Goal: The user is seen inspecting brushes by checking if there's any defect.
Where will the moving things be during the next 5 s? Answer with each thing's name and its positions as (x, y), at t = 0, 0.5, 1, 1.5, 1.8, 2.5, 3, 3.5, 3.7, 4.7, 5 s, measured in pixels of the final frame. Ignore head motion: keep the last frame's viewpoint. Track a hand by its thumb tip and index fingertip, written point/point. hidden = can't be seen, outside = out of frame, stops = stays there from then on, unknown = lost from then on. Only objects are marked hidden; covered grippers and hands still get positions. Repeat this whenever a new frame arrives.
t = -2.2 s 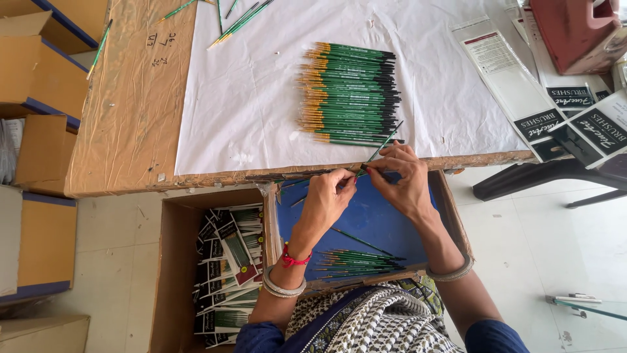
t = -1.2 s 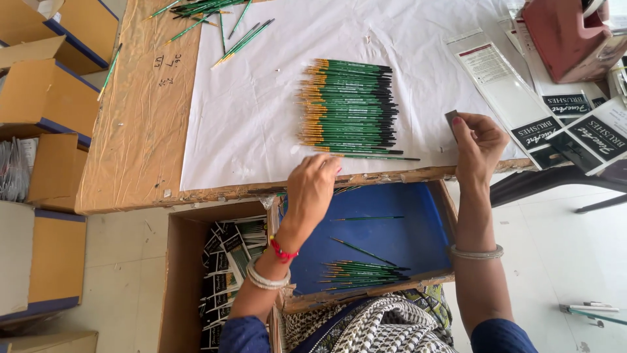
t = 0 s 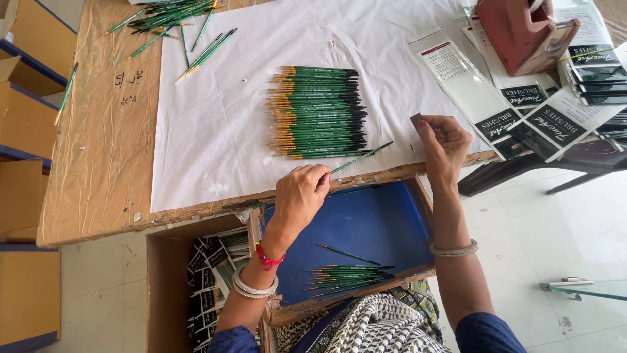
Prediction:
small grey razor blade: (417, 122) (418, 124) (417, 123) (417, 123) (353, 177) (317, 194) (319, 191) (318, 192) (315, 194) (403, 137) (409, 127)
thin green paintbrush: (355, 161) (347, 165) (326, 180) (320, 183) (316, 189) (314, 192) (314, 192) (314, 192) (314, 192) (339, 250) (339, 250)
left hand: (328, 175)/(326, 174) (323, 180)/(320, 180) (305, 198)/(305, 197) (296, 208)/(300, 207) (299, 214)/(303, 214) (304, 219)/(306, 217) (305, 220)/(306, 217) (305, 220)/(306, 217) (305, 220)/(306, 217) (315, 218)/(314, 213) (297, 161)/(295, 159)
right hand: (421, 122)/(421, 120) (422, 125)/(423, 122) (420, 124)/(421, 120) (421, 123)/(421, 120) (363, 178)/(360, 174) (325, 200)/(320, 189) (325, 196)/(322, 187) (324, 197)/(320, 188) (323, 198)/(319, 190) (405, 140)/(406, 136) (414, 129)/(414, 124)

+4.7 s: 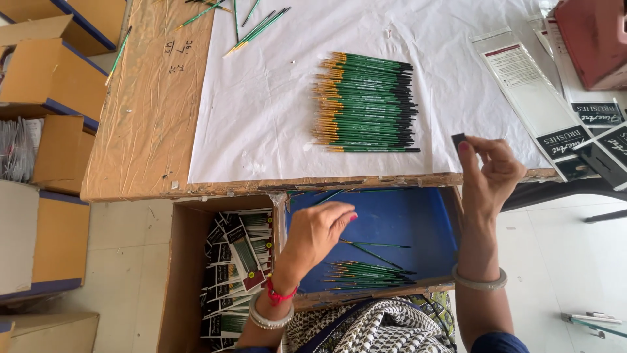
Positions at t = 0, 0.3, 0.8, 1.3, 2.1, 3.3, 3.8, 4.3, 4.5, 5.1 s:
small grey razor blade: (458, 142) (465, 133) (465, 136) (468, 135) (365, 189) (360, 191) (368, 183) (363, 182) stops
thin green paintbrush: (374, 150) (375, 148) (380, 144) (362, 183) (362, 177) (359, 178) (357, 181) (354, 181) stops
left hand: (353, 213)/(352, 207) (341, 152)/(339, 150) (341, 155)/(339, 154) (344, 209)/(341, 205) (349, 215)/(351, 208) (349, 217)/(351, 214) (347, 219)/(348, 216) stops
right hand: (460, 146)/(462, 142) (470, 135)/(471, 130) (469, 138)/(468, 133) (471, 137)/(471, 135) (372, 197)/(369, 189) (365, 197)/(363, 187) (373, 188)/(372, 180) (369, 189)/(367, 178) stops

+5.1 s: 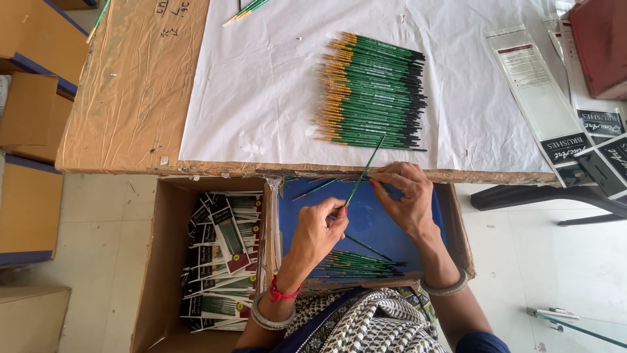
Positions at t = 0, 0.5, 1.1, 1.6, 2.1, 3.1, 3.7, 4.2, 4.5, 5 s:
small grey razor blade: (367, 177) (373, 172) (451, 133) (446, 141) (467, 154) (386, 180) (364, 174) stops
thin green paintbrush: (362, 176) (362, 176) (362, 236) stops
thin green paintbrush: (379, 146) (379, 146) (379, 146) (383, 140) (376, 164) (368, 164) stops
left hand: (347, 212)/(347, 206) (346, 212)/(346, 206) (344, 170)/(345, 160) (344, 143)/(344, 143) (345, 177)/(344, 171) (352, 192)/(348, 185) (353, 194)/(347, 188) stops
right hand: (374, 182)/(374, 172) (376, 181)/(377, 172) (456, 137)/(458, 131) (455, 145)/(457, 139) (470, 156)/(471, 153) (393, 188)/(393, 176) (370, 183)/(367, 170) stops

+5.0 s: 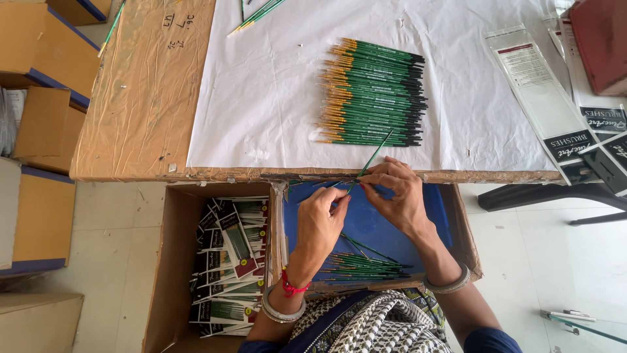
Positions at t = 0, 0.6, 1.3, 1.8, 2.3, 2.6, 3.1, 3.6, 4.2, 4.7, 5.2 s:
small grey razor blade: (359, 179) (359, 180) (395, 160) (409, 162) (370, 179) stops
right hand: (363, 185)/(362, 176) (364, 183)/(363, 176) (402, 164)/(401, 159) (413, 165)/(414, 161) (375, 186)/(372, 176) stops

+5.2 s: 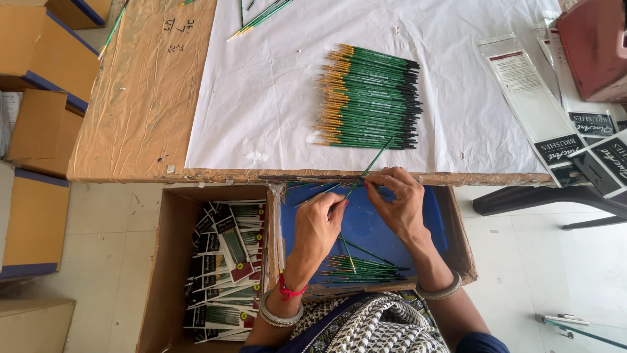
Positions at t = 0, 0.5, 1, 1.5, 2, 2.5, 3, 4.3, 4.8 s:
small grey razor blade: (362, 178) (366, 188) (363, 187) (361, 190) (360, 190) (360, 190) (359, 190) (477, 145) (478, 146)
thin green paintbrush: (364, 173) (365, 172) (366, 173) (365, 173) (365, 173) (367, 173) (366, 173) (370, 241) (370, 241)
thin green paintbrush: hidden hidden hidden hidden hidden hidden (367, 147) (377, 140) (373, 168)
left hand: (346, 202)/(343, 199) (348, 201)/(345, 198) (350, 202)/(346, 199) (348, 203)/(345, 199) (349, 203)/(345, 200) (348, 203)/(344, 200) (347, 203)/(344, 200) (333, 142)/(332, 141) (349, 190)/(349, 186)
right hand: (368, 186)/(368, 176) (369, 193)/(368, 187) (365, 193)/(364, 186) (362, 200)/(362, 194) (363, 197)/(362, 191) (362, 197)/(362, 191) (362, 197)/(361, 191) (483, 140)/(483, 141) (484, 139)/(485, 142)

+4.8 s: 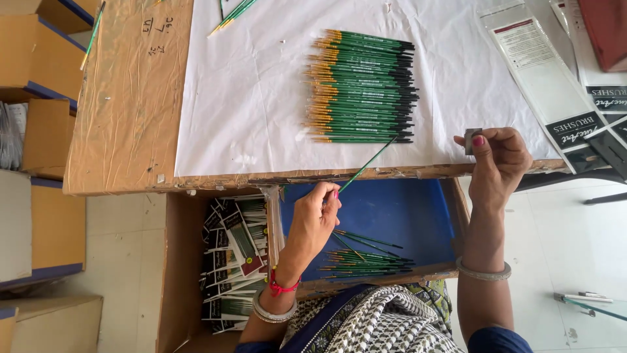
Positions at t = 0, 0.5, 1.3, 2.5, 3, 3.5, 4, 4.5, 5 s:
small grey razor blade: (473, 140) (406, 165) (347, 184) (344, 178) (344, 181) (342, 182) (342, 179) (370, 166) (473, 126)
thin green paintbrush: (362, 170) (358, 172) (356, 177) (355, 180) (354, 179) (353, 181) (353, 181) (357, 176) (413, 233)
left hand: (339, 195)/(338, 190) (339, 199)/(339, 190) (342, 204)/(338, 198) (341, 204)/(338, 197) (340, 206)/(339, 197) (339, 205)/(338, 197) (340, 203)/(338, 195) (341, 206)/(341, 198) (371, 231)/(369, 221)
right hand: (479, 133)/(480, 136) (412, 168)/(413, 165) (354, 188)/(347, 180) (350, 184)/(348, 178) (352, 187)/(348, 181) (351, 185)/(347, 181) (349, 184)/(348, 179) (368, 174)/(369, 171) (470, 124)/(473, 121)

